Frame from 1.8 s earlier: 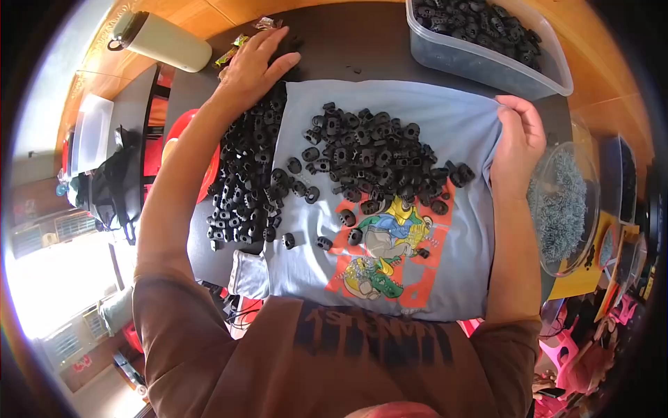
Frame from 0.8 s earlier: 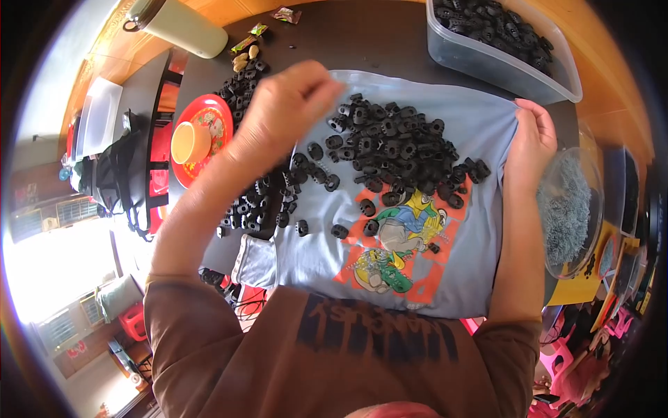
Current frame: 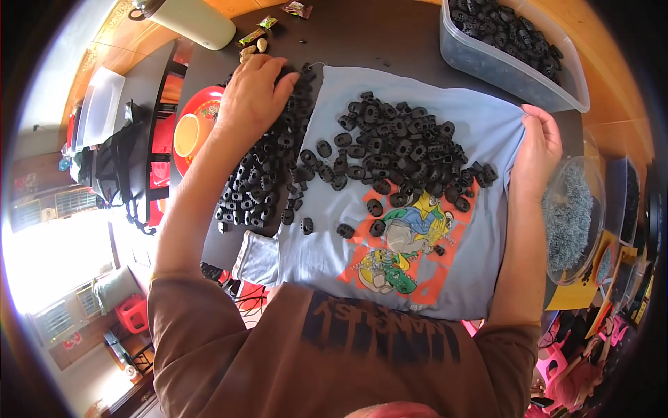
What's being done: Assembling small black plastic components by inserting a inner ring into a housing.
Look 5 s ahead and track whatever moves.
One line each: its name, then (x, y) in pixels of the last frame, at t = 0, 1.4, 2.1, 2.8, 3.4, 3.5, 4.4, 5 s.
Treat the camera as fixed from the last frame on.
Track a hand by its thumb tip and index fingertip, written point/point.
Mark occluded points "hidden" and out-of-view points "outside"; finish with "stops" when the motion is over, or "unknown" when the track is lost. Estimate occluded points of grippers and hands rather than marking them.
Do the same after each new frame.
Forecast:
light blue printed T-shirt: (397, 196) (400, 196) (401, 197) (402, 198) (401, 198) (402, 198) (401, 200) (381, 215)
bunch of black plastic parts: (266, 162) (262, 195) (262, 195) (272, 195) (268, 209) (268, 209) (263, 181) (278, 201)
left hand: (295, 78)/(281, 59) (314, 81)/(316, 59) (321, 118)/(321, 103) (314, 110)/(314, 95) (323, 117)/(314, 112) (335, 130)/(329, 121) (278, 108)/(271, 94) (308, 131)/(304, 98)
right hand: (528, 115)/(525, 107) (525, 113)/(521, 104) (529, 116)/(525, 107) (528, 115)/(524, 107) (526, 113)/(523, 105) (527, 113)/(523, 105) (527, 114)/(525, 103) (349, 94)/(344, 62)

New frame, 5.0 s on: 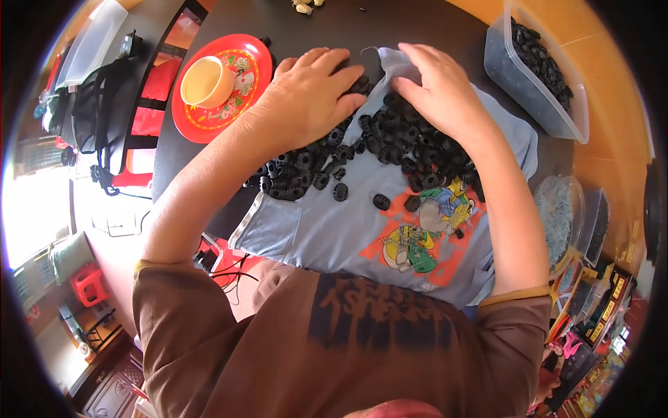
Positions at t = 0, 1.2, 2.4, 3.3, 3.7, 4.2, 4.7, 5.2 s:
light blue printed T-shirt: (407, 193) (404, 201) (404, 204) (402, 197) (403, 191) (398, 193) (403, 208) (401, 203)
bunch of black plastic parts: (303, 162) (300, 126) (304, 135) (299, 133) (297, 139) (263, 127) (263, 127) (281, 123)
left hand: (354, 95)/(354, 62) (296, 32)/(295, 20) (369, 109)/(368, 67) (369, 87)/(367, 71) (366, 86)/(365, 66) (390, 87)/(388, 75) (444, 159)/(467, 123) (371, 116)/(379, 83)
right hand: (402, 72)/(405, 42) (462, 128)/(458, 115) (464, 139)/(461, 129) (452, 74)/(449, 69) (424, 62)/(425, 59) (419, 68)/(418, 61) (420, 75)/(417, 68) (451, 86)/(449, 79)

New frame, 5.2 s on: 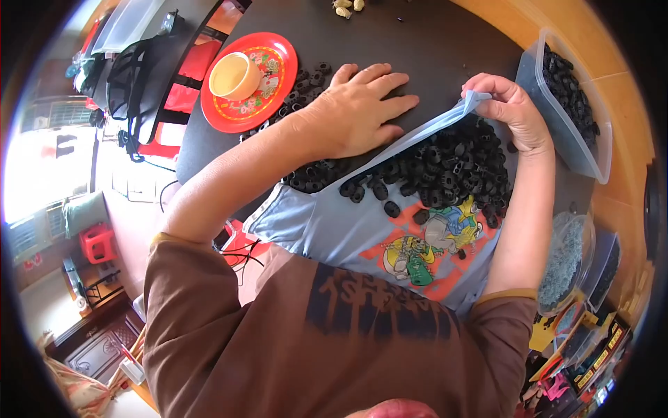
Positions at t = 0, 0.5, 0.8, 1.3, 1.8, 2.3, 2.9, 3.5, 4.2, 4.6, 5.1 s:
light blue printed T-shirt: (412, 214) (410, 214) (413, 214) (413, 214) (411, 226) (406, 227) (408, 224) (409, 222) (409, 222) (409, 221) (414, 235)
bunch of black plastic parts: (308, 120) (290, 129) (289, 127) (278, 129) (278, 129) (284, 129) (283, 127) (283, 122) (282, 121) (277, 121) (277, 140)
left hand: (395, 125)/(408, 95) (364, 153)/(379, 121) (369, 126)/(367, 115) (386, 111)/(391, 101) (421, 170)/(441, 142) (362, 171)/(388, 122) (353, 174)/(365, 142) (353, 146)/(362, 119) (363, 134)/(364, 113) (360, 117)/(357, 103) (420, 189)/(435, 170)
right hand: (477, 107)/(476, 99) (473, 103)/(472, 98) (472, 103)/(469, 95) (472, 102)/(470, 97) (484, 107)/(479, 95) (502, 135)/(495, 119) (486, 106)/(481, 95) (480, 100)/(474, 91) (479, 98)/(472, 89) stops

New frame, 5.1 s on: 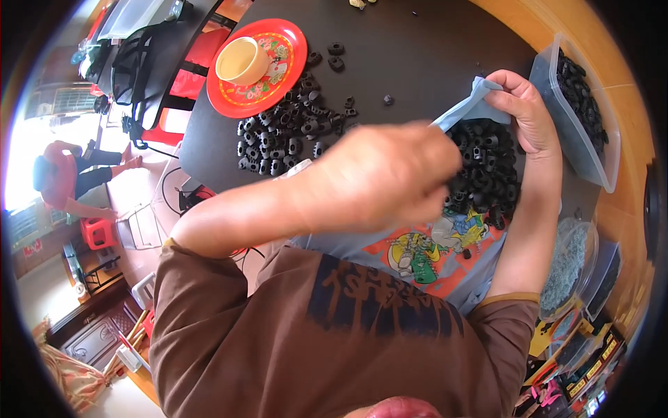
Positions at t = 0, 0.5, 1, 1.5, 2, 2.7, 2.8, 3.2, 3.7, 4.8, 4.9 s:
light blue printed T-shirt: (420, 232) (415, 218) (415, 216) (415, 217) (413, 221) (413, 222) (413, 223) (411, 224) (412, 219) (414, 213) (416, 212)
bunch of black plastic parts: (284, 127) (284, 127) (273, 120) (273, 121) (270, 123) (270, 123) (270, 123) (270, 123) (264, 125) (252, 128) (248, 128)
left hand: (430, 185)/(446, 166) (390, 111)/(398, 71) (396, 127)/(395, 72) (389, 113)/(375, 101) (393, 87)/(375, 88) (368, 156)/(373, 134) (346, 174)/(358, 151) (347, 174)/(349, 162) (365, 134)/(375, 113) (348, 107)/(338, 101) (347, 101)/(336, 96)
right hand: (489, 94)/(483, 85) (488, 95)/(482, 85) (489, 95)/(483, 84) (489, 94)/(482, 84) (490, 93)/(483, 83) (497, 101)/(491, 89) (506, 111)/(499, 100) (508, 115)/(501, 98) (497, 86)/(492, 75) (472, 82)/(468, 73) (470, 81)/(466, 72)

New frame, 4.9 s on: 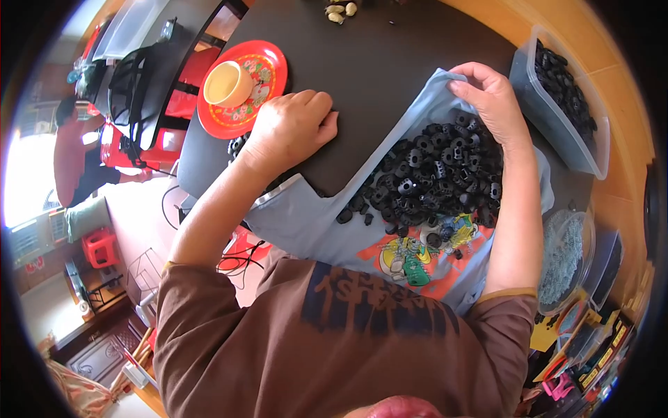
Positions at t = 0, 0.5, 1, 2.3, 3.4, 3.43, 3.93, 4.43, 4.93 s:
light blue printed T-shirt: (405, 217) (408, 242) (402, 213) (408, 219) (423, 218) (424, 211) stops
small metal spring: hidden hidden hidden (433, 125) (306, 188) (307, 187) (274, 208) hidden hidden
black plastic housing: hidden (316, 128) (316, 128) (316, 128) (316, 128) (316, 128) (316, 128) (333, 182) (356, 259)
bunch of black plastic parts: (240, 146) (270, 148) stops
left hand: (332, 114)/(321, 110) (449, 205)/(444, 192) (378, 50)/(372, 45) (426, 105)/(425, 130) (301, 193)/(301, 185) (299, 192)/(300, 184) (265, 211)/(266, 202) (211, 143)/(210, 135) (215, 147)/(217, 134)
right hand: (451, 84)/(446, 75) (449, 84)/(444, 77) (447, 85)/(442, 77) (443, 83)/(439, 75) (399, 84)/(397, 63) (390, 93)/(387, 72) (337, 129)/(329, 119) (356, 177)/(357, 161) (376, 267)/(377, 249)

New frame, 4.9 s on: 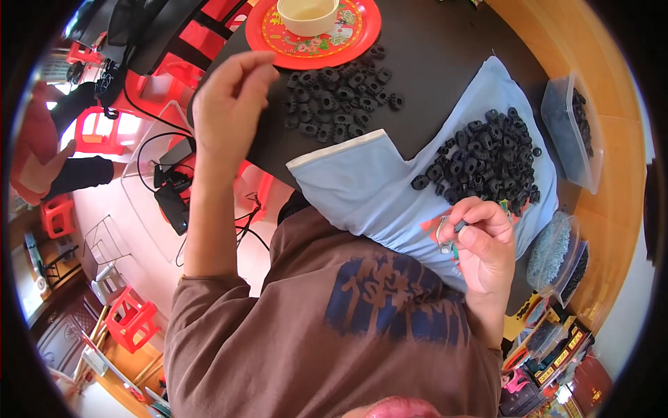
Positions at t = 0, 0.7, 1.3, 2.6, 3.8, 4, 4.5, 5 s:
black plastic housing: (460, 226) (484, 265) (474, 270) (533, 198) (509, 179) (513, 180) (503, 200) hidden
left hand: (270, 74)/(274, 60) (446, 253)/(474, 241) (439, 262)/(468, 252) (519, 126)/(518, 130) (558, 89)/(551, 77) (560, 97)/(553, 82) (585, 131)/(578, 121) (557, 247)/(554, 239)
right hand: (465, 236)/(468, 218) (477, 262)/(481, 239) (474, 267)/(473, 249) (513, 200)/(521, 179) (502, 182)/(506, 176) (502, 184)/(512, 175) (494, 205)/(514, 198) (492, 207)/(500, 198)

